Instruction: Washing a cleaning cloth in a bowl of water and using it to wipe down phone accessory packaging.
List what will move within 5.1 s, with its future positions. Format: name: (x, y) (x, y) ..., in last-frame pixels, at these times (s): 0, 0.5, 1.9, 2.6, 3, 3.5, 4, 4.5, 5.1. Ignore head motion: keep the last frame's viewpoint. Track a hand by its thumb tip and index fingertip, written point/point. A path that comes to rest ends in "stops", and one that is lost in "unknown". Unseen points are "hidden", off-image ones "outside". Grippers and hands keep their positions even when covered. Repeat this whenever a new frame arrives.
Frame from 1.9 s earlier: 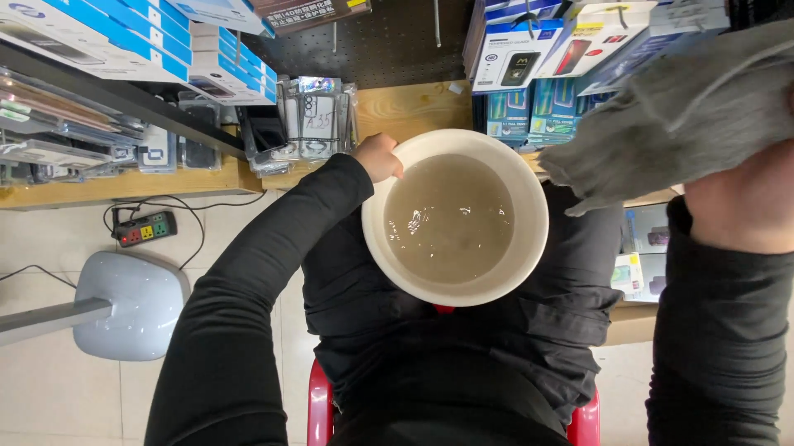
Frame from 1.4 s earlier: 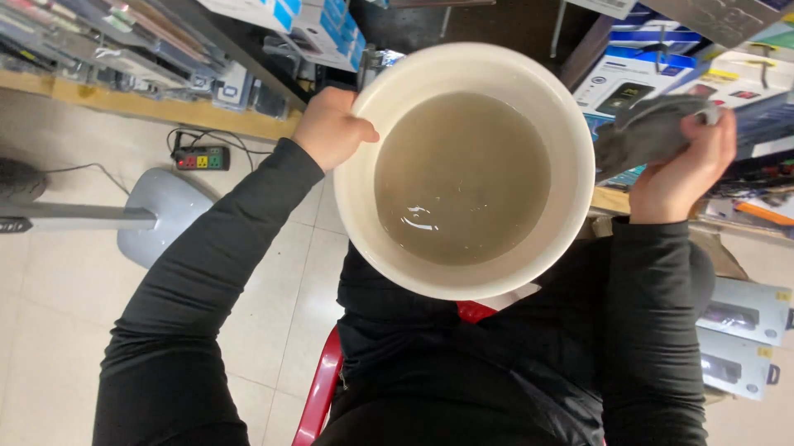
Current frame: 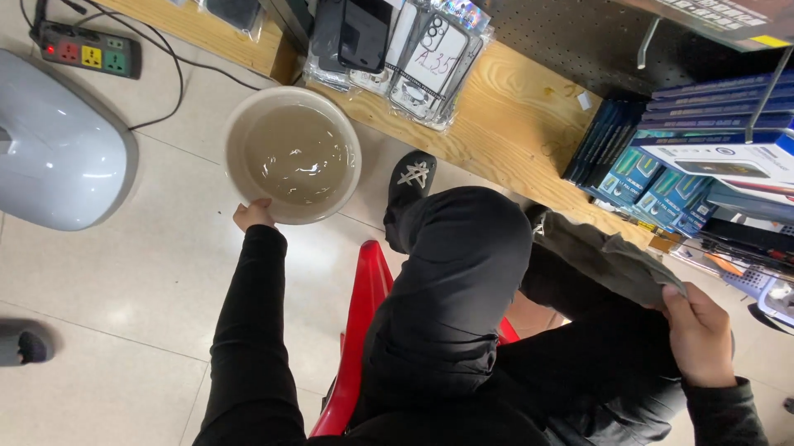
white plastic bowl: (293, 155) (286, 162) (301, 178) stops
gray cleaning cloth: (608, 258) (597, 256) (727, 341) (689, 317) (711, 288) (751, 242) (697, 204) (682, 196) outside
left hand: (270, 205)/(261, 206) (279, 210)/(270, 209) (714, 326)/(703, 328) (699, 248)/(724, 244) (633, 202)/(693, 214) outside (671, 176)/(665, 150) (616, 149)/(623, 110) (759, 254)/(756, 297)
right hand: (669, 288)/(659, 301) (656, 280)/(635, 271) outside outside outside (758, 206)/(691, 178) (751, 224)/(757, 218) (760, 252)/(787, 218) outside

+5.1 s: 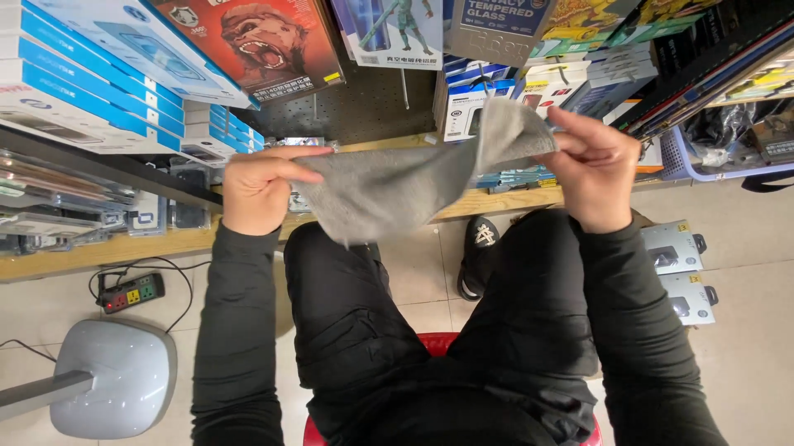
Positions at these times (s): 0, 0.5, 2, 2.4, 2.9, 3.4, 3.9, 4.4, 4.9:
gray cleaning cloth: (416, 180) (448, 190) (429, 132) (402, 170) (421, 170) (430, 201) (426, 196) (416, 185) (418, 213)
left hand: (308, 160)/(320, 177) (226, 168)/(260, 186) (187, 91)/(173, 84) (237, 120)/(240, 127) (310, 161)/(306, 143) (388, 178)/(381, 177) (431, 191)/(423, 185) (421, 198)/(415, 182) (406, 202)/(411, 188)
right hand: (532, 147)/(551, 102) (653, 113)/(662, 106) (658, 83)/(684, 40) (558, 127)/(579, 118) (532, 131)/(545, 142) (480, 170)/(482, 170) (430, 200)/(432, 187) (425, 213)/(422, 191) (435, 214)/(437, 199)

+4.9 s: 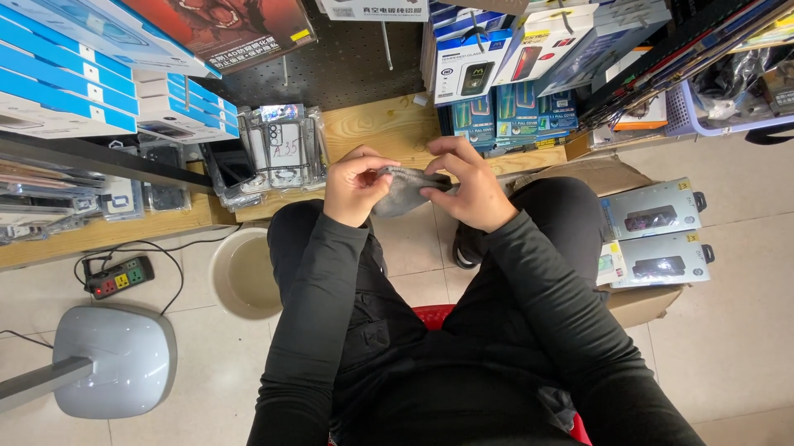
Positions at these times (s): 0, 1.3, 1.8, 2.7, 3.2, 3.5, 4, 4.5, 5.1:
gray cleaning cloth: (407, 188) (403, 182) (432, 199) (406, 180) (414, 172) (387, 177) (429, 173) (537, 124) (552, 95)
stack of white and blue tempered glass boxes: (465, 28) (465, 28) (465, 28) (465, 28) (465, 28) (465, 28) (465, 28) (465, 28) (473, 46)
left hand: (393, 176)/(397, 161) (356, 175)/(356, 130) (424, 213)/(413, 174) (368, 142)/(372, 158) (402, 172)/(389, 153) (398, 170)/(385, 155) (430, 179)/(419, 133) (445, 138)/(414, 79) (461, 86)/(439, 40)
right hand: (425, 188)/(427, 172) (443, 173)/(442, 159) (424, 179)/(418, 153) (434, 155)/(422, 157) (446, 140)/(453, 140) (387, 229)/(394, 159) (444, 147)/(408, 150) (589, 104)/(544, 94) (618, 78)/(571, 78)

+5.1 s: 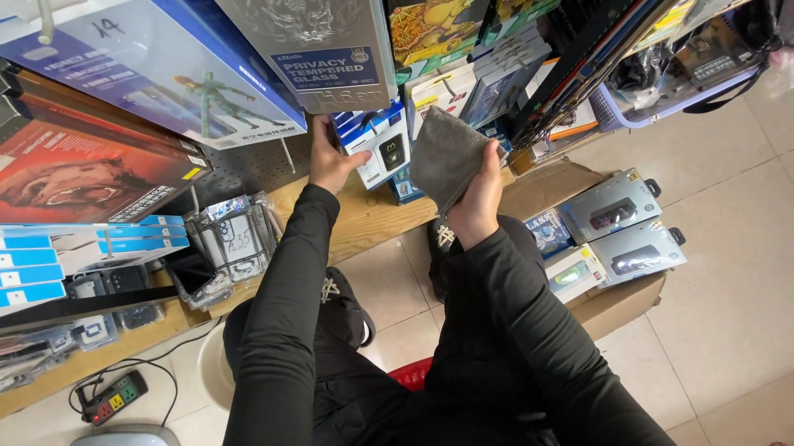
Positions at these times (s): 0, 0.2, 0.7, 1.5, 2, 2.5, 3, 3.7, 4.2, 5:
gray cleaning cloth: (447, 157) (459, 154) (458, 171) (416, 175) (606, 341) (602, 380) (546, 257) (336, 218) (387, 183) (385, 168)
white and blue tempered glass box: (378, 151) (375, 178) (365, 238) (330, 225) (302, 247) (302, 247) (302, 247) (302, 247) (322, 223) (334, 213)
stack of white and blue tempered glass boxes: (366, 124) (363, 131) (345, 194) (327, 233) (296, 258) stops
red plastic stool: (428, 415) (428, 415) (428, 415) (428, 415) (428, 415) outside (434, 441) stops
left hand: (372, 156)/(338, 122) (370, 177)/(339, 145) (353, 225)/(339, 214) (318, 217)/(302, 219) outside unknown
right hand: (497, 134)/(462, 134) (509, 136)/(477, 136) (507, 153)/(475, 152) (456, 148)/(432, 154) (625, 345)/(619, 336) (607, 388)/(612, 411) (592, 267)/(564, 237) (356, 192)/(345, 193) (407, 156)/(401, 163) (384, 167)/(392, 174)

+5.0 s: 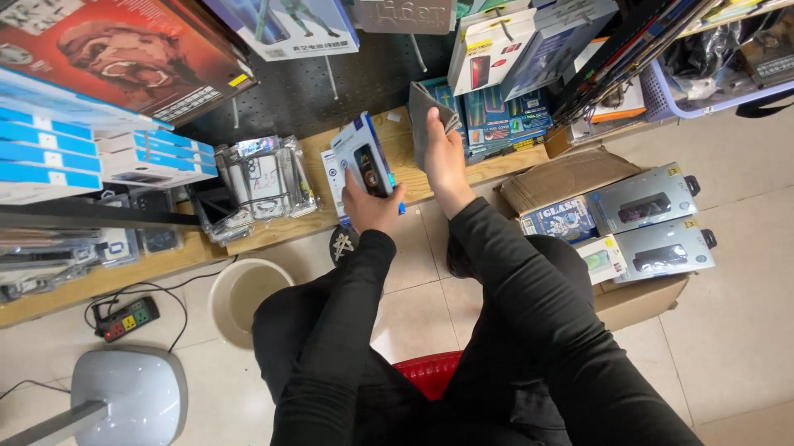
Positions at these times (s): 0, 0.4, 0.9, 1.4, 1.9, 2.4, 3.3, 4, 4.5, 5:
gray cleaning cloth: (429, 118) (410, 122) (391, 141) (344, 169) (378, 149) (316, 269) (355, 206) (374, 159) (339, 203) (370, 159)
white and blue tempered glass box: (367, 165) (367, 173) (361, 197) (384, 249) (392, 231) (285, 182) (322, 186) (378, 229) (366, 219) (365, 230)
left hand: (401, 191)/(345, 173) (339, 176)/(323, 165) (320, 192)/(351, 168) (359, 210)/(384, 190) (361, 192)/(397, 165) (229, 187)/(302, 151) (274, 192)/(318, 154) (329, 197)/(375, 180) (346, 214)/(359, 176) (317, 216)/(351, 165)
right hand: (430, 112)/(433, 128) (386, 133)/(389, 127) (387, 158)/(391, 139) (340, 237)/(331, 148) (360, 201)/(365, 123) (307, 329)/(278, 276) (370, 253)/(345, 193) (360, 211)/(353, 145) (327, 273)/(309, 199) (366, 199)/(364, 134)

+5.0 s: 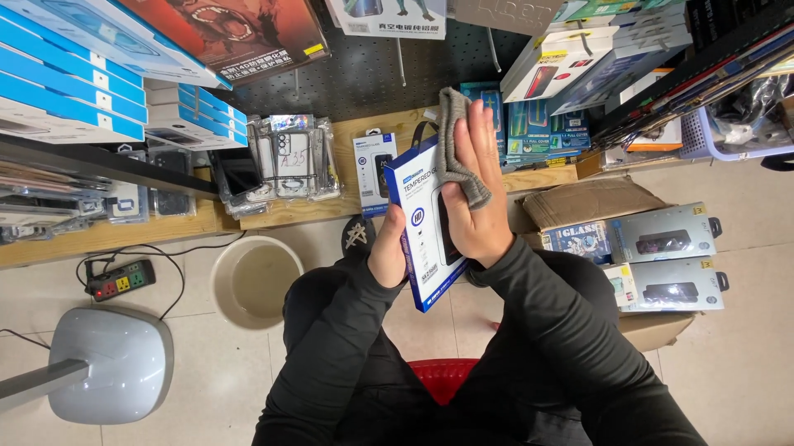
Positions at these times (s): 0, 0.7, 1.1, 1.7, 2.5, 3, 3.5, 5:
gray cleaning cloth: (459, 149) (438, 160) (383, 254) (434, 191) (381, 223) (382, 207) (374, 244) (438, 212)
white and blue tempered glass box: (426, 221) (413, 222) (335, 174) (416, 227) (383, 180) (405, 182) (293, 184) (392, 181)
left hand: (388, 199)/(421, 151) (364, 187)/(404, 151) (269, 157)/(318, 122) (370, 186)/(415, 172) (330, 149)/(362, 143) (373, 150)/(395, 142) (223, 175)/(270, 126) (422, 213)/(371, 136)
right hand: (447, 189)/(456, 122) (411, 224)/(410, 155) (369, 321)/(345, 267) (415, 239)/(409, 184) (373, 272)/(360, 219) (369, 258)/(361, 196) (367, 283)/(352, 241) (450, 238)/(420, 187)

